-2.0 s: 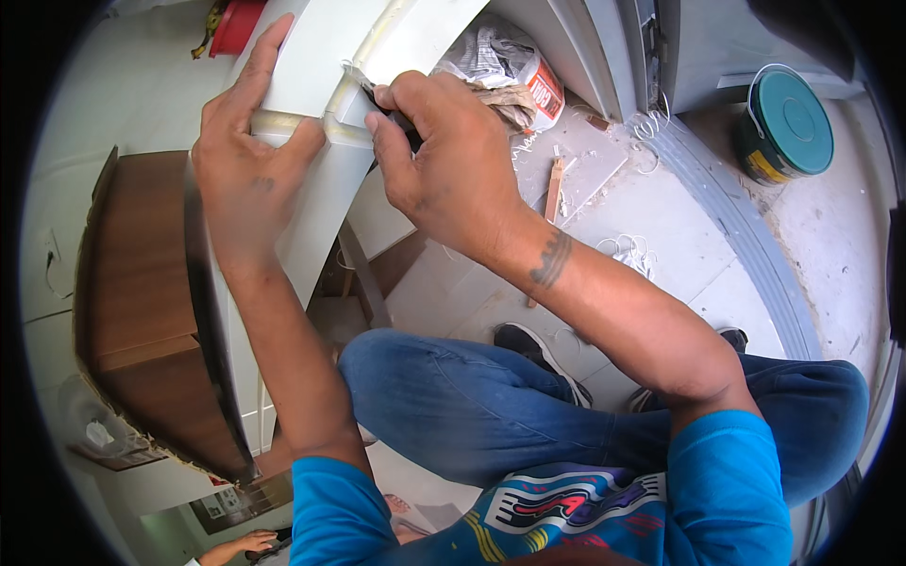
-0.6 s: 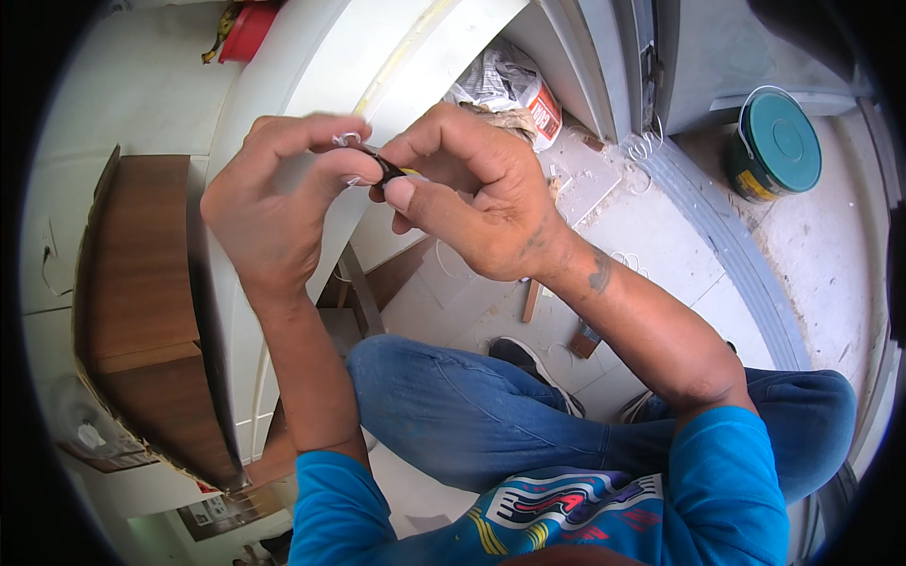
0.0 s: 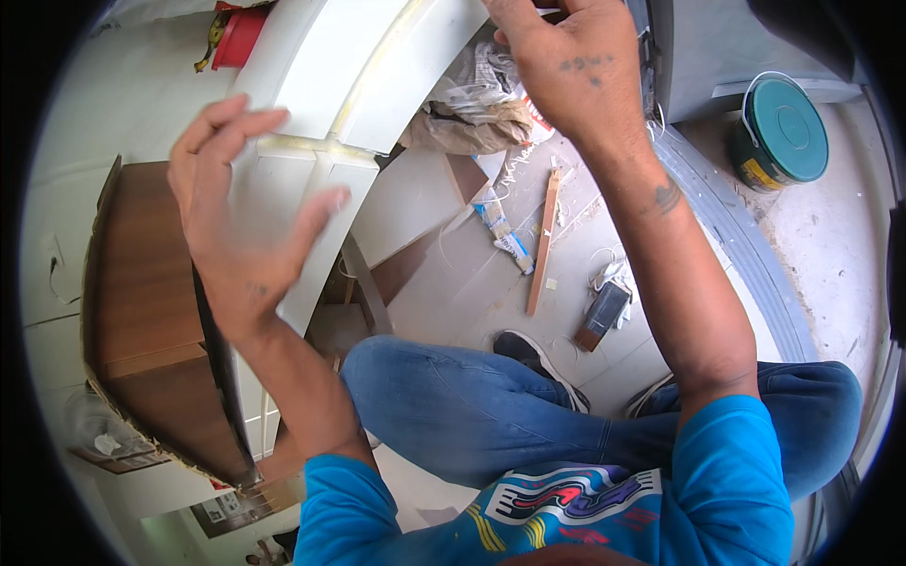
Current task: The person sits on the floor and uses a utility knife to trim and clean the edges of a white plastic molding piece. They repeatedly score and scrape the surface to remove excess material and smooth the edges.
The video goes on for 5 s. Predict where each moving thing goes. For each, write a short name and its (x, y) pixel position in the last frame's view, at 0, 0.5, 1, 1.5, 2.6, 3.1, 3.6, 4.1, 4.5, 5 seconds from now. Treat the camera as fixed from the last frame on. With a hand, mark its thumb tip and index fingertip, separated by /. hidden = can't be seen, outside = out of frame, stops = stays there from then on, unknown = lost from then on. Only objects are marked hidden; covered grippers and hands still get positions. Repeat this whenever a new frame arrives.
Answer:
black and grey utility knife: (442, 64) outside outside (453, 68) (399, 170) (563, 99) (577, 113) (586, 123) (595, 117) (585, 123)
left hand: (320, 178)/(270, 108) (306, 152)/(275, 75) (306, 148)/(276, 71) (305, 148)/(275, 71) (305, 145)/(278, 74) (340, 88)/(288, 48) (381, 34)/outside (460, 187)/(438, 101) (417, 141)/(414, 23) (347, 197)/(339, 125)
right hand: outside (476, 6)/(483, 4) (474, 8)/outside (428, 67)/(434, 57) (378, 176)/(379, 153) (555, 98)/(560, 86) (604, 120)/(607, 110) (578, 125)/(582, 117) (583, 116)/(589, 110) (578, 122)/(583, 111)

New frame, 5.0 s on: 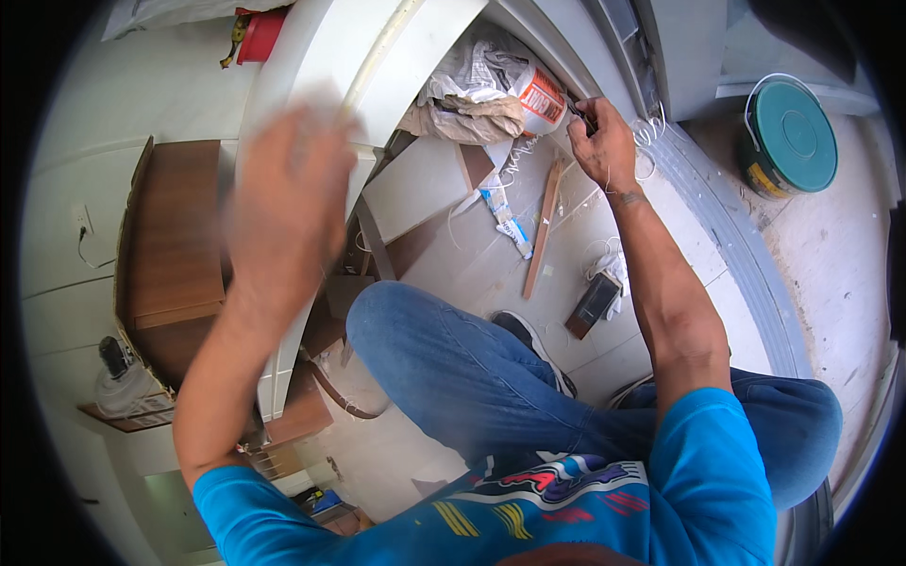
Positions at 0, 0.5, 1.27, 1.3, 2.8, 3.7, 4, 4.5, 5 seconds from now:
black and grey utility knife: (583, 119) (579, 136) (582, 144) (583, 142) (408, 115) outside outside outside outside
left hand: (343, 187)/(334, 131) (387, 25)/outside (309, 112)/(300, 62) (307, 117)/(296, 68) (296, 159)/(322, 141) (309, 136)/(300, 118) (302, 139)/(298, 122) (299, 141)/(293, 130) (300, 145)/(292, 131)
right hand: (576, 118)/(583, 107) (571, 142)/(577, 130) (573, 145)/(579, 136) (573, 144)/(579, 135) (352, 206)/(360, 102) outside outside outside outside

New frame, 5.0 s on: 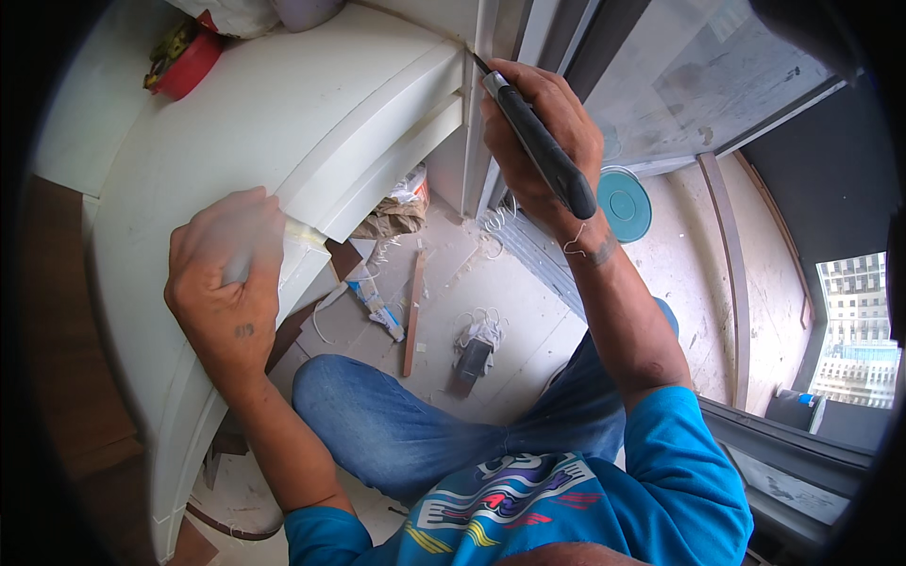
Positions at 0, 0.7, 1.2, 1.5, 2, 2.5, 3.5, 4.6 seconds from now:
black and grey utility knife: (538, 143) (556, 123) (547, 144) (537, 145) (536, 147) (532, 152) (534, 156) (487, 206)
right hand: (489, 108)/(496, 73) (488, 110)/(487, 75) (494, 108)/(501, 70) (486, 105)/(496, 71) (483, 110)/(491, 77) (483, 110)/(492, 77) (486, 111)/(497, 79) (440, 165)/(435, 121)

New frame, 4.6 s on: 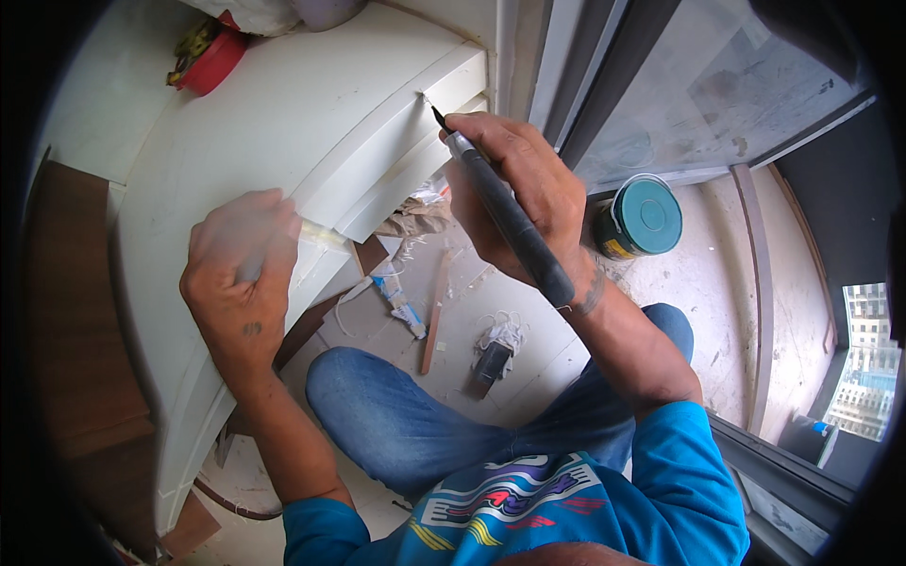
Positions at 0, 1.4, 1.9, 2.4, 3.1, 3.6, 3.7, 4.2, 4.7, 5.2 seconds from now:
black and grey utility knife: (507, 215) (430, 286) (385, 335) (459, 324) (582, 181) (569, 169) (569, 164) (562, 177) (490, 250) (407, 331)
left hand: (280, 225)/(279, 206) (293, 214)/(293, 199) (292, 215)/(292, 197) (290, 208)/(292, 190) (291, 230)/(298, 212) (294, 230)/(301, 212) (293, 231)/(300, 213) (297, 225)/(296, 209) stops
right hand: (461, 170)/(455, 126) (387, 233)/(373, 187) (351, 286)/(331, 242) (422, 268)/(394, 222) (509, 118)/(536, 93) (505, 103)/(524, 77) (505, 100)/(523, 76) (487, 113)/(507, 88) (427, 182)/(427, 149) (358, 264)/(349, 226)

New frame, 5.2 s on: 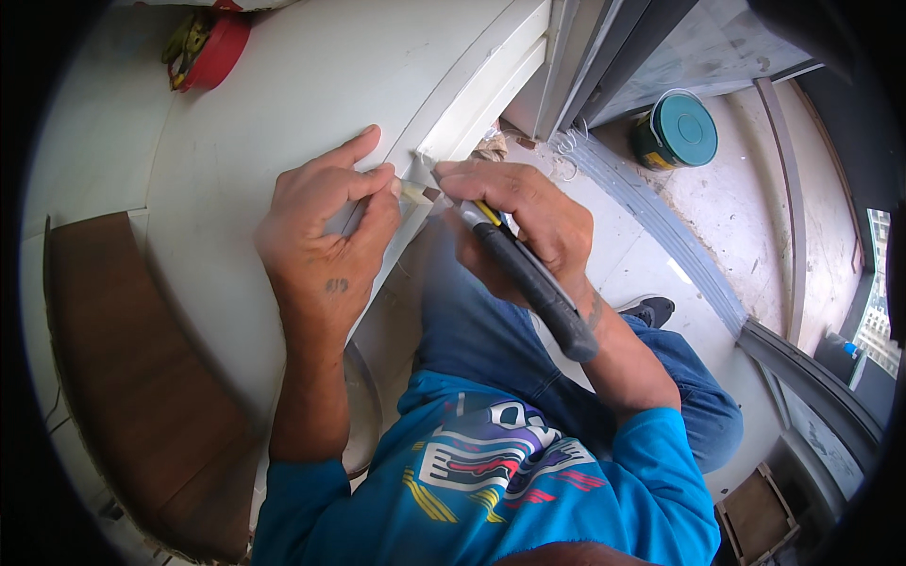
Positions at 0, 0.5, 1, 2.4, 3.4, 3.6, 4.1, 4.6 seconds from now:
black and grey utility knife: (524, 273) (570, 279) (701, 316) (790, 297) (776, 269) (788, 246) (767, 226) (747, 202)
left hand: (380, 187)/(382, 172) (385, 183)/(382, 160) (442, 174)/(397, 112) (538, 215)/(557, 182) (509, 61)/outside (500, 199)/(505, 167) (382, 222)/(341, 151) (354, 275)/(308, 210)
right hand: (458, 217)/(450, 183) (476, 243)/(475, 210) (670, 259)/(680, 227) (754, 247)/(773, 218) (735, 228)/(748, 200) (744, 205)/(740, 179) (716, 189)/(725, 169) (696, 164)/(695, 140)

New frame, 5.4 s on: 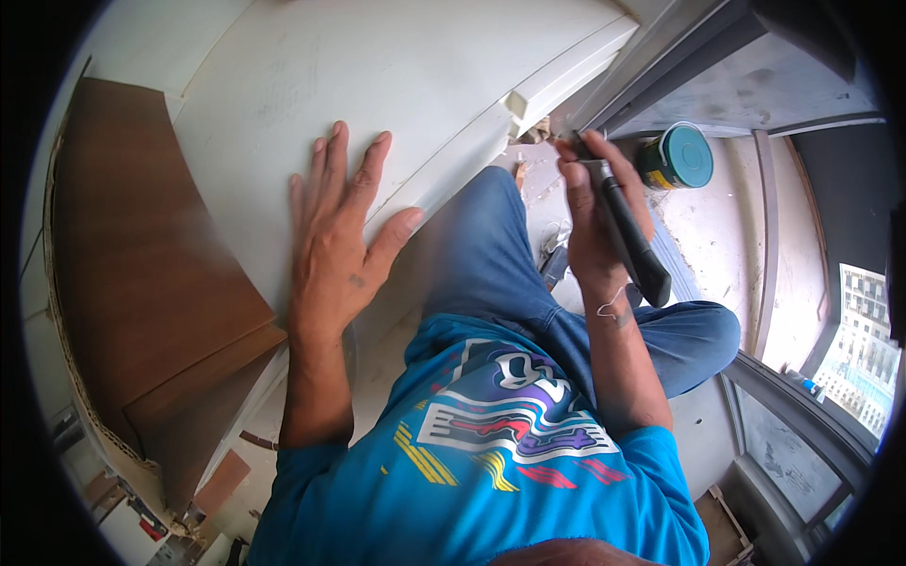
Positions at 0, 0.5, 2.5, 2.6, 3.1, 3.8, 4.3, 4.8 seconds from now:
black and grey utility knife: (626, 229) (680, 217) (665, 247) (670, 259) (662, 282) (687, 250) (598, 207) (614, 124)
left hand: (414, 209)/(385, 137) (412, 218)/(384, 135) (518, 90)/(480, 86) (528, 81)/(500, 75) (578, 47)/(561, 43) (597, 170)/(591, 168) (574, 161)/(572, 162) (516, 140)/(487, 133)
right hand: (564, 168)/(590, 135) (659, 164)/(654, 151) (654, 222)/(633, 220) (661, 236)/(641, 229) (646, 258)/(638, 247) (679, 235)/(663, 204) (646, 189)/(644, 170) (601, 133)/(595, 113)

